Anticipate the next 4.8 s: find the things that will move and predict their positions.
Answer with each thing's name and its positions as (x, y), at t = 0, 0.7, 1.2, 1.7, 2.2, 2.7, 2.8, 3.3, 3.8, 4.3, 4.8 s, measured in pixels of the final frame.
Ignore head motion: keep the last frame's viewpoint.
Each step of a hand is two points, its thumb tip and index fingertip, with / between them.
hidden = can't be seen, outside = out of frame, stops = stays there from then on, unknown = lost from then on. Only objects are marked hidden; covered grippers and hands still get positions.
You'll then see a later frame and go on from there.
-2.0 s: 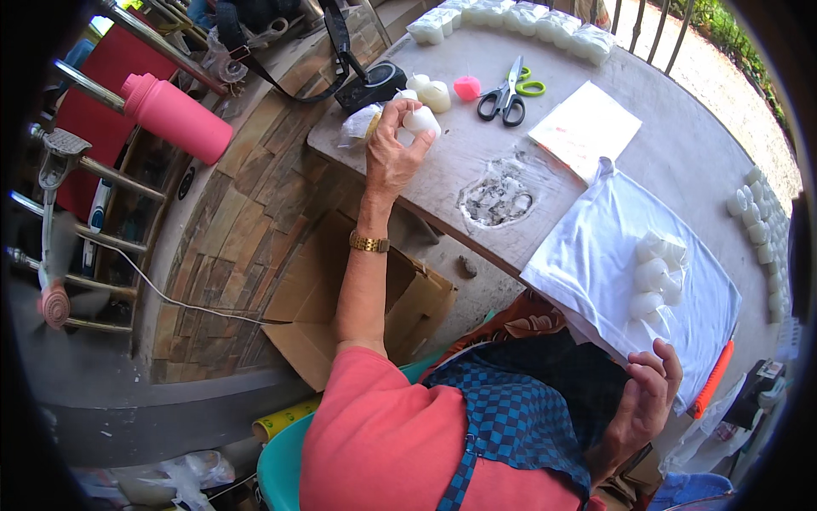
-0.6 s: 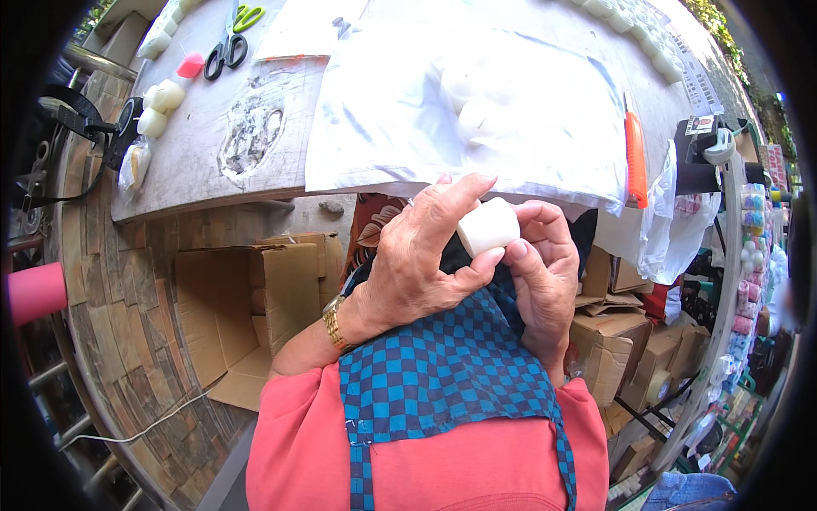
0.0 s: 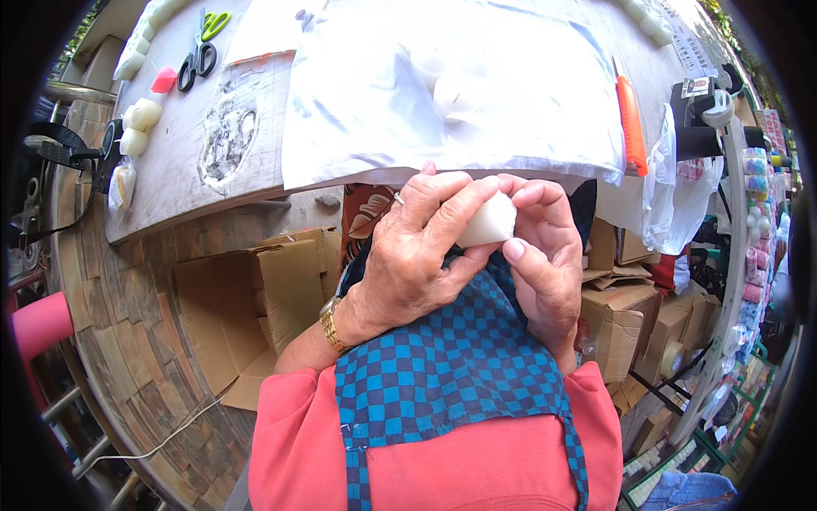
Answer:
small white candle: (488, 220) (494, 220) (500, 220) (494, 220) (479, 223) (458, 210) (452, 213) (448, 209) (440, 212) (447, 218) (450, 211)
orange utility knife: (631, 120) (631, 120) (631, 120) (631, 120) (631, 120) (631, 109) (629, 97) (528, 217) (489, 241) (494, 244) (511, 224)
left hand: (481, 242)/(496, 184) (480, 238)/(499, 185) (483, 236)/(506, 186) (481, 241)/(505, 183) (475, 250)/(491, 186) (471, 244)/(472, 177) (468, 246)/(469, 178) (458, 247)/(459, 173) (451, 250)/(454, 176) (454, 256)/(461, 187) (461, 247)/(467, 176)
right hand: (510, 248)/(517, 197) (516, 242)/(515, 191) (520, 239)/(521, 196) (533, 226)/(521, 196) (569, 199)/(545, 204) (633, 88)/(644, 76) (630, 89)/(641, 75) (549, 226)/(533, 168) (511, 256)/(486, 201) (518, 262)/(489, 207) (521, 242)/(509, 189)

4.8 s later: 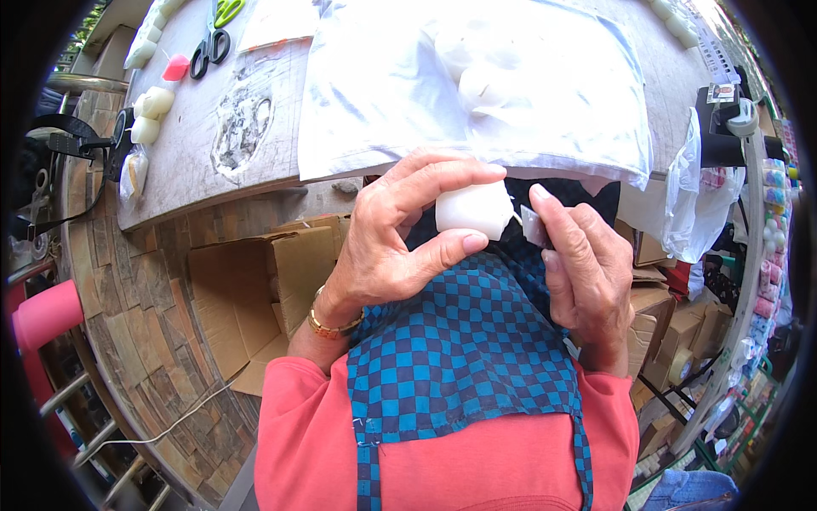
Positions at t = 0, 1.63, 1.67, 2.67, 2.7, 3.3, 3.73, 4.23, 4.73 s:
small white candle: (474, 210) (487, 207) (489, 207) (515, 208) (515, 208) (535, 185) (542, 162) hidden hidden
orange utility knife: (537, 229) (641, 141) (643, 128) (660, 114) stops
left hand: (483, 247)/(492, 174) (494, 244)/(489, 150) (495, 248)/(491, 152) (498, 197)/(500, 171) (494, 193)/(498, 178) (497, 185)/(473, 158) (500, 148)/(523, 106) (516, 135)/(532, 113) (523, 151)/(536, 121)
right hand: (544, 244)/(535, 189) (638, 144)/(639, 109) (640, 132)/(640, 99) (531, 226)/(536, 178) (535, 223)/(534, 179) (534, 202)/(563, 162) (540, 195)/(575, 158) (516, 143)/(541, 123) (528, 124)/(538, 115)

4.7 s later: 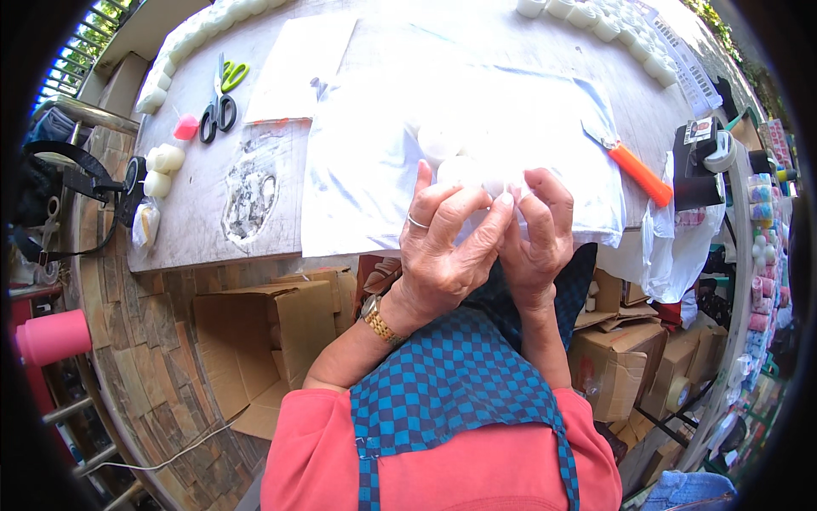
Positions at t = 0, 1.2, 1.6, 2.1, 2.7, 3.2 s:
small white candle: hidden (437, 206) (421, 218) (444, 192) hidden hidden
clear plastic bag of white candles: (465, 160) (444, 160) (425, 171) (468, 165) (482, 172) hidden
left hand: (498, 227)/(508, 201) (460, 225)/(478, 201) (447, 236)/(443, 220) (466, 287)/(463, 182) (476, 192)/(490, 168) (495, 173)/(475, 165)
right hand: (504, 198)/(512, 191) (478, 248)/(486, 231) (458, 262)/(464, 253) (495, 250)/(507, 243) (521, 202)/(519, 183) (484, 205)/(510, 179)

